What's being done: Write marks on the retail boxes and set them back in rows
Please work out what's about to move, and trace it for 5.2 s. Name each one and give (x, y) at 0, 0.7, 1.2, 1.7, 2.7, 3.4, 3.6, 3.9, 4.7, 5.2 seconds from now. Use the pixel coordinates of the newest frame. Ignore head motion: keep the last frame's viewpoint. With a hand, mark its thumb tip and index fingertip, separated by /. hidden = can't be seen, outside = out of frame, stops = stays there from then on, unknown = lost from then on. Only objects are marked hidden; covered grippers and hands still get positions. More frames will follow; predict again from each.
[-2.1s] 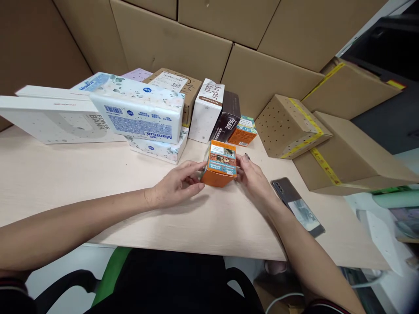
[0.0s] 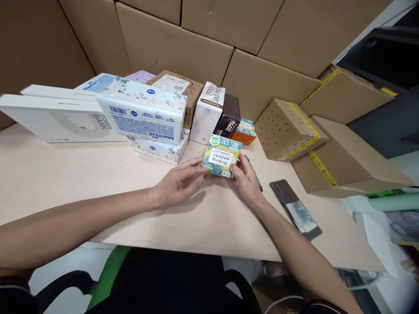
small orange and teal box: (222, 157) (217, 157) (218, 161) (220, 164) (226, 170) stops
black pen: (255, 177) (255, 177) (255, 177) (255, 177) (260, 153) (257, 153) (256, 152) (259, 151) (247, 167) (246, 165)
left hand: (200, 183)/(213, 170) (201, 193)/(222, 177) (198, 200)/(226, 191) (199, 195)/(221, 181) (205, 202)/(226, 181) (204, 201)/(226, 180) (203, 202)/(226, 180) (205, 201)/(226, 180) (203, 201)/(226, 180) (202, 196)/(225, 179)
right hand: (229, 163)/(229, 148) (236, 161)/(230, 150) (229, 165)/(221, 163) (253, 162)/(258, 168) (234, 146)/(234, 147) (230, 149)/(231, 156) (230, 148)/(232, 156) (235, 144)/(237, 152) (242, 171)/(256, 175) (266, 159)/(272, 165)

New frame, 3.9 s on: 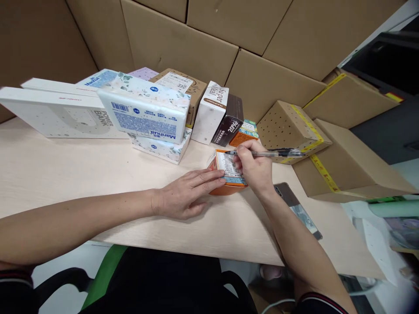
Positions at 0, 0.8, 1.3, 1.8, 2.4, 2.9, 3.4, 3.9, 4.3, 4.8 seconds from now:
black pen: (264, 154) (250, 169) stops
smartphone in clear case: (299, 211) (299, 211) (299, 211) (293, 212) (334, 177) (245, 195) (238, 194) (234, 197) stops
left hand: (205, 202)/(228, 182) (204, 202)/(228, 181) (203, 197)/(227, 180) (205, 194)/(227, 178) (204, 193)/(227, 179) (206, 198)/(215, 192) (208, 199)/(218, 192) (209, 200)/(222, 190) (206, 199)/(222, 188) (206, 198)/(222, 187)
right hand: (238, 146)/(240, 154) (243, 173)/(258, 177) (268, 161)/(274, 167) (284, 212)/(297, 196) (345, 176)/(306, 158) (255, 167)/(224, 171) (250, 172)/(217, 173) (252, 175)/(217, 180) stops

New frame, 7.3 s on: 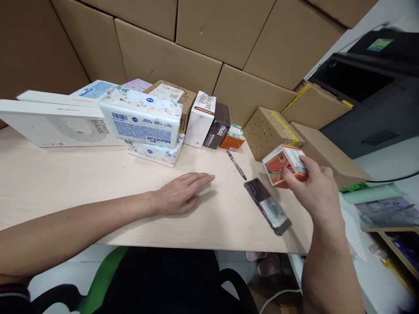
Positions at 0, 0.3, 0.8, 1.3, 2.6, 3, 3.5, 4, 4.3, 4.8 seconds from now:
small orange and teal box: (233, 138) (233, 138) (232, 137) (257, 127) (213, 166) (215, 166) (208, 163) (201, 170) (202, 173) (206, 173)
black pen: (237, 166) (237, 166) (237, 166) (237, 166) (237, 166) (237, 166) (237, 166) (236, 165) (235, 164) (252, 165)
left hand: (197, 196)/(214, 178) (198, 196)/(214, 182) (198, 195)/(212, 183) (198, 188)/(208, 172) (201, 187)/(203, 155) (206, 192)/(204, 153) (200, 187)/(198, 152) (201, 189)/(200, 161) (203, 194)/(205, 177) (202, 200)/(215, 189)
right hand: (282, 170)/(298, 156) (282, 171)/(298, 167) (229, 141)/(239, 130) (264, 133)/(257, 125) (222, 172)/(225, 152) (227, 167)/(218, 158) (221, 169)/(211, 168) (237, 172)/(242, 172) (238, 170)/(240, 173) (231, 158)/(227, 157)

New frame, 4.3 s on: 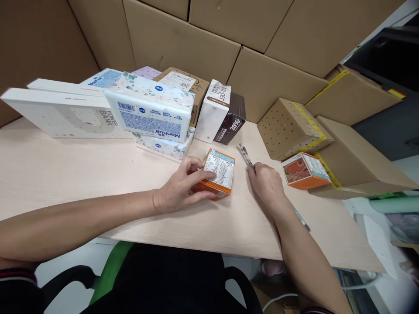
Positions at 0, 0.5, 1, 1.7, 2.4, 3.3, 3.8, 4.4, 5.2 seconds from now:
small orange and teal box: (215, 174) (221, 174) (217, 173) (219, 174) (219, 173) (223, 175) (208, 166) (207, 166) (216, 175)
black pen: (249, 161) (279, 168) (263, 157) (275, 153) (242, 160) (240, 164) stops
smartphone in clear case: (298, 217) (298, 217) (298, 217) hidden hidden (287, 209) (249, 209) (245, 209) (268, 205)
left hand: (213, 194)/(216, 176) (212, 201)/(227, 190) (213, 200)/(224, 190) (215, 200)/(225, 190) (212, 192)/(220, 182) (210, 188)/(221, 179) (210, 190)/(219, 183) (211, 191)/(218, 184) (210, 190)/(220, 180)
right hand: (251, 168)/(252, 172) (248, 156)/(243, 155) (230, 154)/(232, 162) (244, 147)/(244, 157) (239, 164)/(246, 169) (283, 199)/(278, 187) (261, 179)/(228, 178) (259, 180)/(226, 176) (292, 184)/(252, 169)

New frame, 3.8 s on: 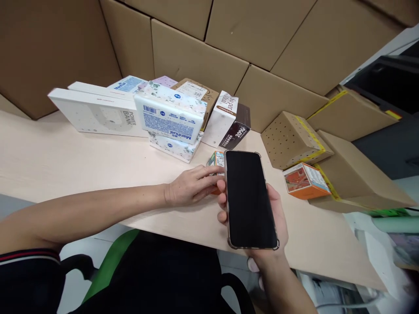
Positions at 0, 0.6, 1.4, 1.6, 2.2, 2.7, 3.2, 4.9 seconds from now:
small orange and teal box: (217, 163) (216, 163) (223, 172) (223, 172) (225, 171) (252, 163) (334, 132) (338, 132)
dark brown box: (238, 126) (238, 126) (238, 126) (238, 126) (238, 126) (238, 126) (238, 126) (233, 172)
smartphone in clear case: (251, 200) (248, 199) (267, 201) (289, 213) (267, 208) (272, 214) stops
left hand: (215, 188)/(224, 182) (216, 189)/(222, 183) (215, 188)/(225, 180) (215, 188)/(225, 180) (212, 188)/(226, 177) (209, 190)/(225, 175) (211, 189)/(223, 182) (217, 167)/(217, 163)
right hand: (262, 181)/(233, 176) (261, 181)/(231, 175) (290, 186)/(255, 172) (295, 200)/(288, 190) (253, 204)/(263, 185) (259, 165)/(264, 151) (336, 124)/(357, 119) (257, 172)/(250, 177)

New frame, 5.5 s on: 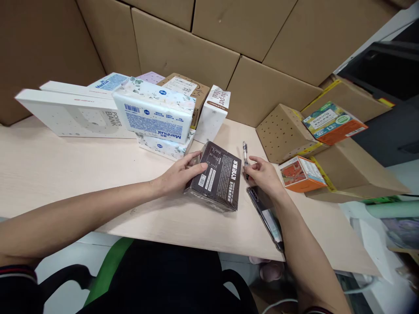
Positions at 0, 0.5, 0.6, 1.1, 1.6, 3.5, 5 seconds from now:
dark brown box: (217, 176) (223, 179) (224, 178) (219, 179) (226, 186) (219, 176) (217, 177)
black pen: (246, 160) (278, 162) (278, 162) (284, 161) (274, 163) (247, 171) hidden
smartphone in clear case: (266, 218) (266, 218) (266, 218) (266, 218) (266, 218) (266, 218) (272, 206)
left hand: (206, 165)/(206, 152) (206, 166)/(214, 158) (206, 175)/(215, 160) (202, 208)/(216, 188) (200, 211)/(217, 196) (204, 198)/(214, 186) (206, 197)/(213, 185)
right hand: (243, 165)/(246, 160) (258, 154)/(261, 155) (257, 155)/(260, 155) (264, 157)/(262, 160) (245, 157)/(247, 156) (246, 173)/(236, 167) (292, 189)/(258, 177)

